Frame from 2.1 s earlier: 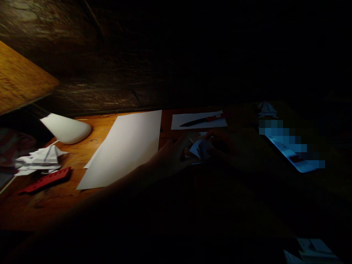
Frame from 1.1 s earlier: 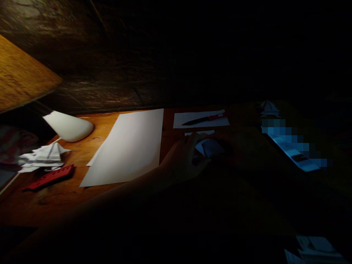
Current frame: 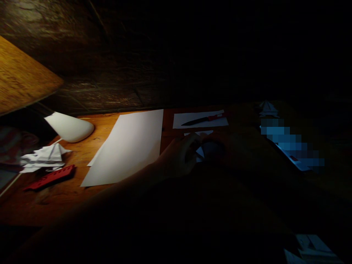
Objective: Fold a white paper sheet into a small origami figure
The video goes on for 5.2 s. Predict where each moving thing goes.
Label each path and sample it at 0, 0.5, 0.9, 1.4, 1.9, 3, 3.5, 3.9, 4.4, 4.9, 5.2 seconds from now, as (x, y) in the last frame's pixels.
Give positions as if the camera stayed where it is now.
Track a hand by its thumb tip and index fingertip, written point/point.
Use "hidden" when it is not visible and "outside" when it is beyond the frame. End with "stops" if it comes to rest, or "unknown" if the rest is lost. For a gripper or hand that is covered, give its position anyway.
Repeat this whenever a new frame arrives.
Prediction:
left hand: (196, 157)/(203, 145) (197, 157)/(200, 149) (197, 158)/(203, 149) (199, 160)/(202, 153) (201, 161)/(201, 154) (200, 161)/(205, 156) (198, 162)/(202, 158) (203, 161)/(203, 158) (206, 160)/(205, 163) (205, 160)/(204, 162) (203, 164)/(207, 161)
right hand: (209, 154)/(201, 144) (209, 152)/(204, 148) (208, 154)/(205, 150) (211, 160)/(205, 152) (209, 159)/(207, 149) (207, 161)/(207, 154) (213, 162)/(208, 157) (213, 162)/(210, 158) (214, 152)/(211, 154) (215, 154)/(213, 150) (215, 155)/(209, 151)

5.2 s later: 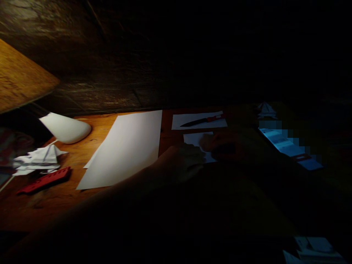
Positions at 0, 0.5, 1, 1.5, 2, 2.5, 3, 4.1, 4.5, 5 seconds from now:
left hand: (203, 166)/(206, 162) (190, 158)/(204, 163) (191, 157)/(200, 161) (191, 156)/(202, 156) (186, 158)/(203, 160) (195, 157)/(200, 157) (191, 162)/(194, 161) (193, 159)/(197, 160) (189, 163)/(194, 164) (192, 166)/(196, 160)
right hand: (214, 156)/(208, 153) (212, 157)/(212, 155) (212, 157)/(204, 151) (212, 158)/(205, 152) (215, 159)/(215, 158) (213, 159)/(213, 158) (211, 157)/(199, 149) (211, 156)/(205, 156) (215, 158)/(206, 152) (216, 162)/(205, 150)

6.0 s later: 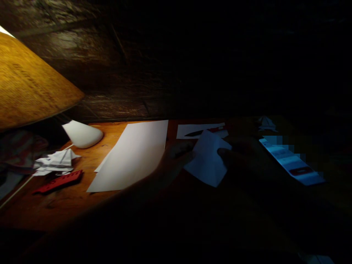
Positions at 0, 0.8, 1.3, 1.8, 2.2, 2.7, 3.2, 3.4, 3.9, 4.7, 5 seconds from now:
small folded white origami paper: (208, 158) (204, 145) (202, 153) (203, 157) (203, 157) (204, 157) (204, 157) (204, 158) (206, 159) (208, 162) (208, 165)
left hand: (199, 154)/(200, 152) (202, 159)/(195, 147) (198, 150)/(192, 146) (198, 168)/(194, 141) (199, 168)/(192, 137) (199, 168)/(197, 143) (199, 169)/(198, 144) (199, 168)/(198, 145) (199, 169)/(201, 147) (195, 167)/(199, 168) (196, 169)/(196, 171)
right hand: (217, 151)/(212, 150) (208, 161)/(206, 147) (208, 162)/(207, 154) (211, 164)/(212, 152) (211, 161)/(213, 153) (212, 163)/(213, 158) (213, 162)/(214, 162) (211, 162)/(211, 161) (212, 164)/(213, 161) (216, 163)/(216, 168) (216, 166)/(213, 168)

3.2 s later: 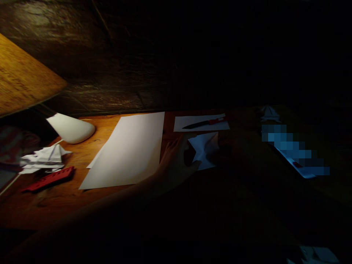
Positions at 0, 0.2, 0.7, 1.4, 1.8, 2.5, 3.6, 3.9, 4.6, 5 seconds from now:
small folded white origami paper: (203, 150) (203, 151) (205, 153) (207, 156) (208, 158) stops
left hand: (197, 163)/(197, 137) (197, 162)/(196, 138) (197, 162)/(200, 140) (193, 161)/(198, 162) (195, 163)/(195, 165) (200, 166)/(198, 161) (195, 167)/(196, 168) (193, 167)/(200, 166) (196, 168)/(192, 171) (194, 168)/(198, 163)
right hand: (212, 156)/(213, 155) (211, 155)/(210, 154) (211, 158)/(212, 154) (215, 157)/(215, 161) (216, 159)/(212, 162) (213, 157)/(214, 158) (212, 158)/(211, 158) (211, 158)/(211, 160) (211, 158)/(212, 162) (212, 158)/(210, 162)

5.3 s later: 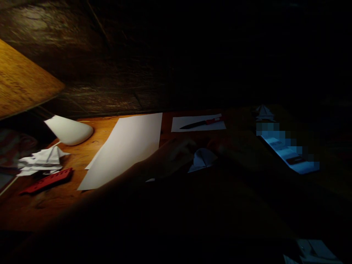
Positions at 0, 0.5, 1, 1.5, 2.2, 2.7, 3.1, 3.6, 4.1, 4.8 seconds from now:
small folded white origami paper: (202, 160) (203, 159) (203, 160) (202, 160) (201, 161) (201, 162) (198, 166) (196, 168) (198, 169) (199, 167)
left hand: (192, 156)/(196, 149) (198, 164)/(199, 155) (197, 164)/(201, 155) (198, 162)/(201, 155) (197, 163)/(201, 156) (201, 166)/(202, 158) (202, 172)/(204, 158) (199, 172)/(201, 161) (201, 173)/(201, 164) (200, 171)/(205, 167)
right hand: (213, 147)/(209, 158) (208, 159)/(205, 158) (207, 161)/(206, 158) (205, 171)/(206, 158) (209, 162)/(204, 156) (209, 166)/(205, 158) (205, 163)/(204, 158) (204, 163)/(204, 158) (208, 167)/(205, 161) (205, 171)/(205, 158)

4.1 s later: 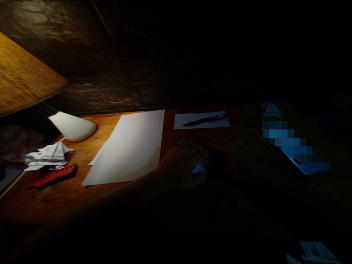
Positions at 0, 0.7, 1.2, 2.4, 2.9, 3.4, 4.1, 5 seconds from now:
left hand: (204, 171)/(204, 162) (202, 169)/(207, 165) (207, 171)/(204, 161) (201, 172)/(201, 171) (199, 175)/(205, 165) (199, 175)/(205, 165) (201, 175)/(208, 170) (201, 174)/(208, 170)
right hand: (211, 165)/(208, 159) (208, 169)/(208, 156) (208, 168)/(208, 157) (210, 167)/(208, 162) (213, 171)/(210, 165) (214, 176)/(209, 169) (214, 167)/(206, 157) (215, 168)/(217, 164)

